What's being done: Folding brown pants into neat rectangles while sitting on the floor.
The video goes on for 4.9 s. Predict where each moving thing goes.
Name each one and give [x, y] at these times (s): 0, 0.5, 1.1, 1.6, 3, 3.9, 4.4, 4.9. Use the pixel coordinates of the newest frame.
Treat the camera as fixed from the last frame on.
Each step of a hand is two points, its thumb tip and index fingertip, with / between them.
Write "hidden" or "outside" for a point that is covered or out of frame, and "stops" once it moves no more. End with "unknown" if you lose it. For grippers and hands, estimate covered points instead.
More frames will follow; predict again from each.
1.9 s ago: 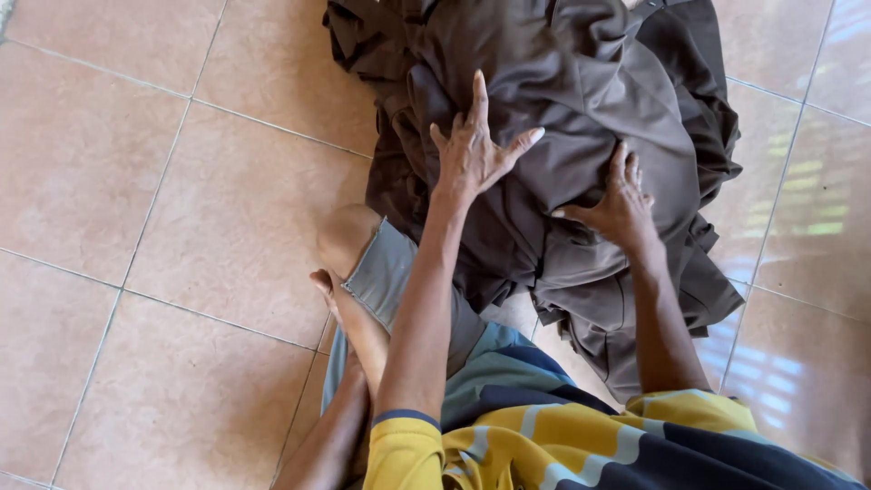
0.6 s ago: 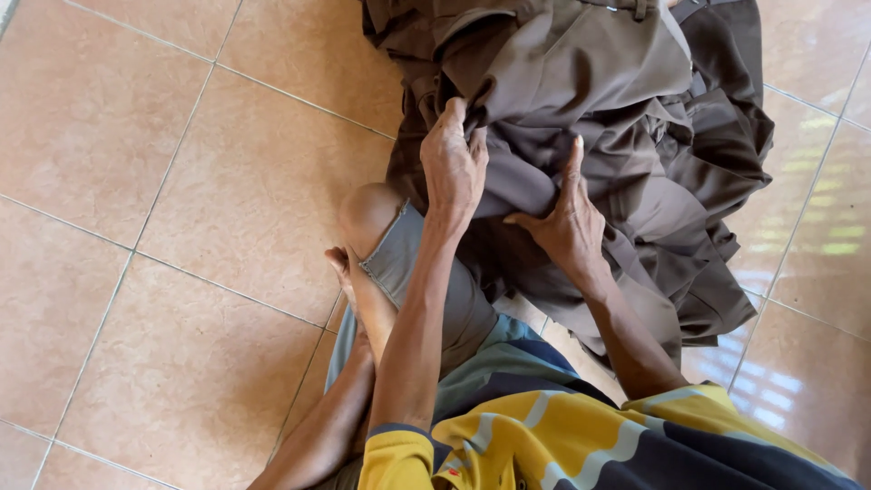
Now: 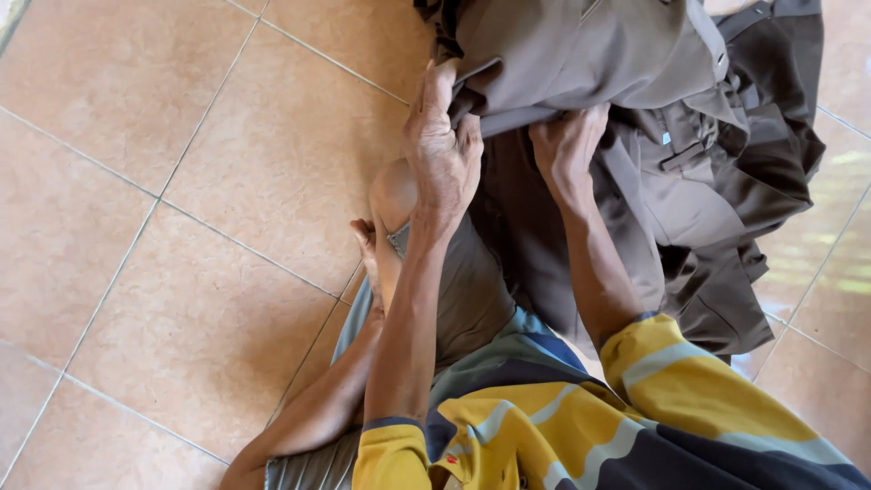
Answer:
brown pants: [572, 88] [399, 115] [272, 267] [304, 306] [201, 404] [228, 377] [217, 386] [267, 321]
left hand: [464, 120]/[458, 65] [244, 186]/[227, 168] [182, 417]/[166, 424] [309, 368]/[273, 392] [202, 430]/[204, 437] [223, 438]/[215, 446] [278, 378]/[263, 389] [255, 346]/[222, 337]
right hand: [547, 110]/[568, 82] [392, 130]/[387, 97] [270, 305]/[222, 300] [382, 263]/[372, 250] [319, 413]/[334, 376] [318, 241]/[297, 233] [281, 282]/[261, 251] [270, 176]/[271, 190]

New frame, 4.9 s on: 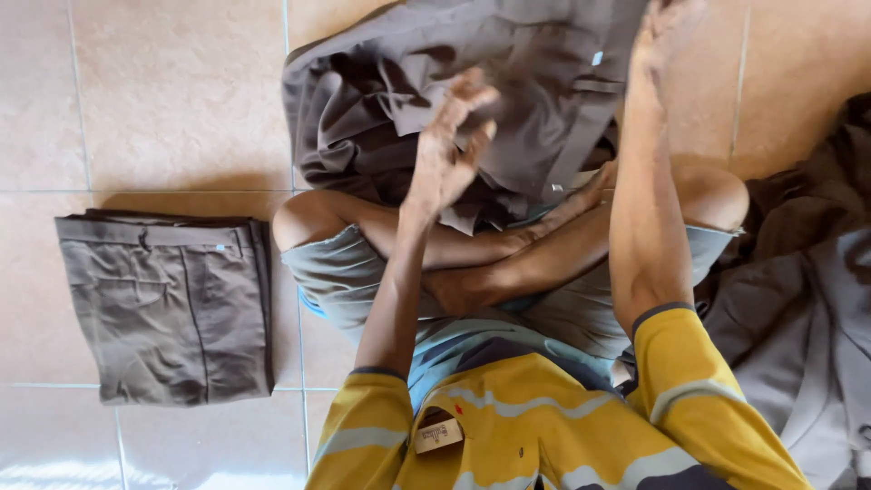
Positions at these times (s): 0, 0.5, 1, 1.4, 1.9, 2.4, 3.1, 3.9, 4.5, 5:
brown pants: [456, 102] [448, 104] [459, 108] [442, 108] [443, 113] [436, 117] [422, 117] [448, 112] [447, 109] [428, 114]
left hand: [489, 132]/[490, 96] [445, 178]/[427, 151] [473, 172]/[447, 133] [518, 182]/[517, 129] [343, 126]/[355, 129] [343, 101]/[351, 104] [429, 117]/[425, 118] [409, 118]/[414, 127] [344, 22]/[351, 34] [507, 104]/[509, 84]
right hand: [639, 9]/[616, 18] [548, 127]/[561, 128] [544, 149]/[547, 127] [531, 163]/[520, 153] [518, 157]/[533, 121] [514, 154]/[525, 153] [556, 181]/[563, 156] [611, 96]/[627, 100] [576, 90]/[594, 94] [538, 131]/[524, 109]

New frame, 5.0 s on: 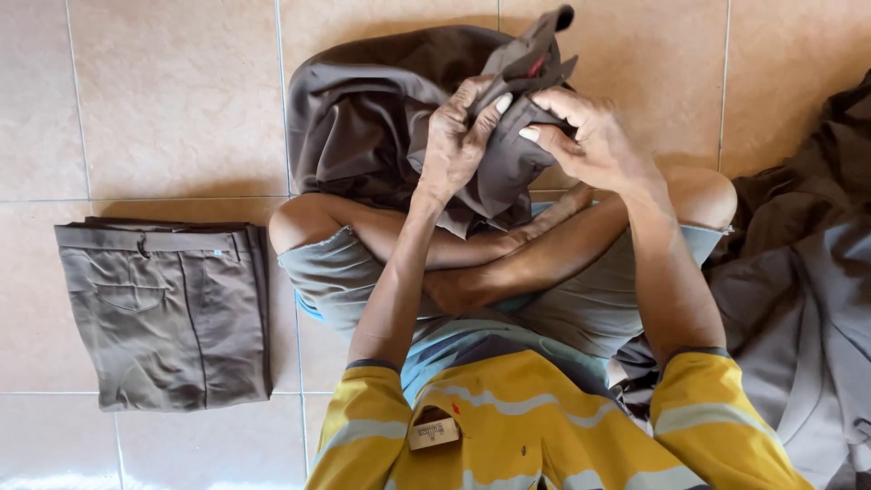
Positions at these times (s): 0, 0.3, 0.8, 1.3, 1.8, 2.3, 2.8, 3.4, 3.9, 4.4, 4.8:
brown pants: [429, 116] [424, 121] [419, 100] [453, 89] [468, 82] [485, 85] [497, 95] [488, 102] stops
left hand: [508, 107]/[509, 87] [494, 114]/[510, 99] [424, 58]/[407, 40] [362, 40]/[352, 29] [285, 113]/[270, 120] [275, 128]/[272, 131] [277, 131]/[272, 128] [281, 127]/[275, 127] [283, 128]/[271, 126] [281, 129]/[270, 126] [273, 128]/[271, 132]
right hand: [537, 134]/[524, 112] [533, 129]/[518, 109] [454, 185]/[446, 171] [513, 127]/[517, 102] [506, 162]/[518, 147] [584, 131]/[595, 136] [548, 84]/[545, 83] [542, 140]/[544, 114] [534, 139]/[541, 124] [557, 134]/[549, 121] [547, 156]/[546, 156]

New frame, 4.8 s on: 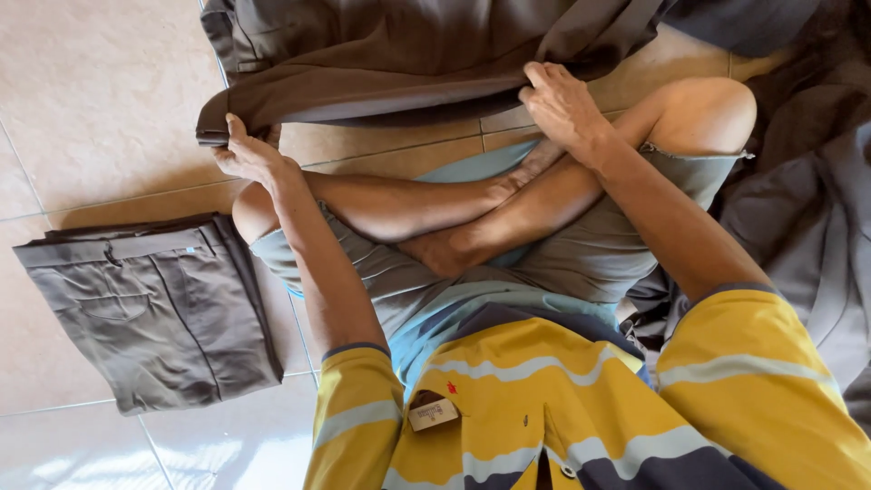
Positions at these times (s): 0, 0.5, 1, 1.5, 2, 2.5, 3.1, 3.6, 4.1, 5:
brown pants: [456, 48] [459, 48] [441, 36] [359, 36] outside [380, 31] [341, 41] [334, 40] [316, 39] [324, 21]
left hand: [227, 121]/[227, 125] [277, 106]/[208, 128] [394, 31]/outside outside [72, 17]/outside [309, 107]/[308, 99] [340, 132]/[308, 110] [312, 83]/[280, 81] [364, 98]/[337, 66] [361, 89]/[318, 66]
right hand: [534, 96]/[533, 96] [542, 44]/[541, 42] [485, 36]/[473, 33] [506, 50]/[490, 24] outside [514, 74]/[519, 53] [546, 31]/[564, 13] [329, 93]/[322, 76] [498, 52]/[507, 29] [561, 1]/outside

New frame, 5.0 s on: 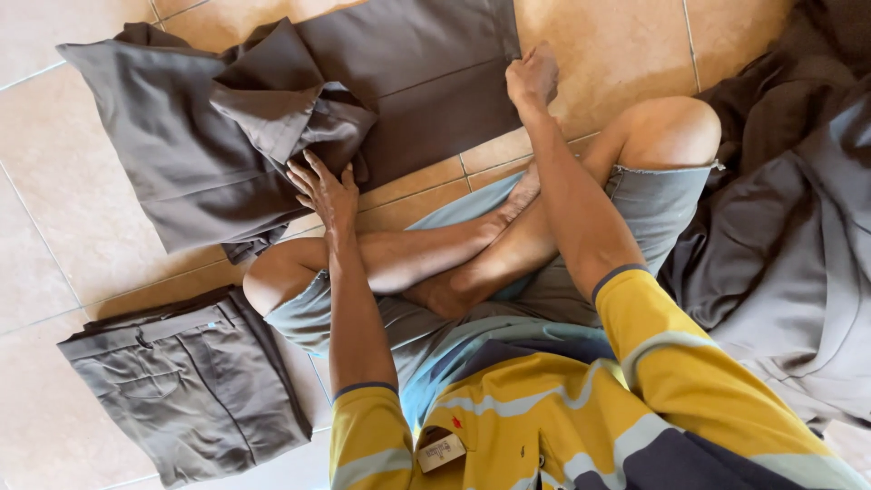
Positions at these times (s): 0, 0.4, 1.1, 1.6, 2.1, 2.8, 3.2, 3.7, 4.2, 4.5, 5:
brown pants: [306, 116] [315, 121] [326, 133] [330, 131] [319, 130] [318, 125] [326, 120] [322, 121] [326, 121] [321, 128] [323, 118]
left hand: [348, 167]/[305, 153] [331, 167]/[309, 148] [439, 188]/[413, 147] [399, 197]/[376, 168] [338, 173]/[332, 149] [385, 198]/[363, 169] [389, 191]/[357, 163] [361, 176]/[314, 154] [370, 179]/[306, 155] [369, 173]/[302, 157] [371, 169]/[302, 149]
right hand: [524, 65]/[526, 63] [488, 95]/[493, 64] [564, 66]/[524, 72] [534, 75]/[531, 77] [536, 9]/[544, 5] [515, 90]/[531, 86] [542, 62]/[555, 70] [542, 76]/[553, 87] [560, 93]/[570, 95] [558, 82]/[567, 84] [423, 80]/[418, 48]

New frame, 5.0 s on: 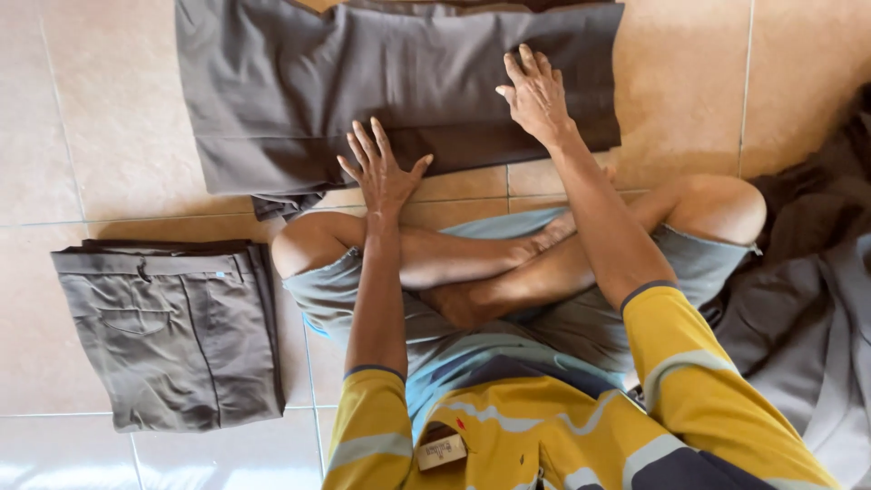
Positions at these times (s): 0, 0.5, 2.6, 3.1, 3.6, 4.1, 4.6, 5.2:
brown pants: [401, 98] [387, 82] [367, 123] [376, 112] [500, 81] [506, 91] [486, 87] [485, 82]
left hand: [432, 159]/[372, 122] [431, 153]/[364, 122] [518, 190]/[514, 170] [528, 187]/[527, 163] [539, 204]/[533, 173] [493, 176]/[479, 153] [540, 112]/[513, 115] [544, 122]/[531, 79]
right hand: [505, 87]/[511, 56] [509, 37]/outside [469, 37]/[490, 24] [515, 102]/[527, 106] [712, 69]/[750, 46] [581, 124]/[583, 120] [573, 111]/[585, 96] [578, 111]/[589, 96]

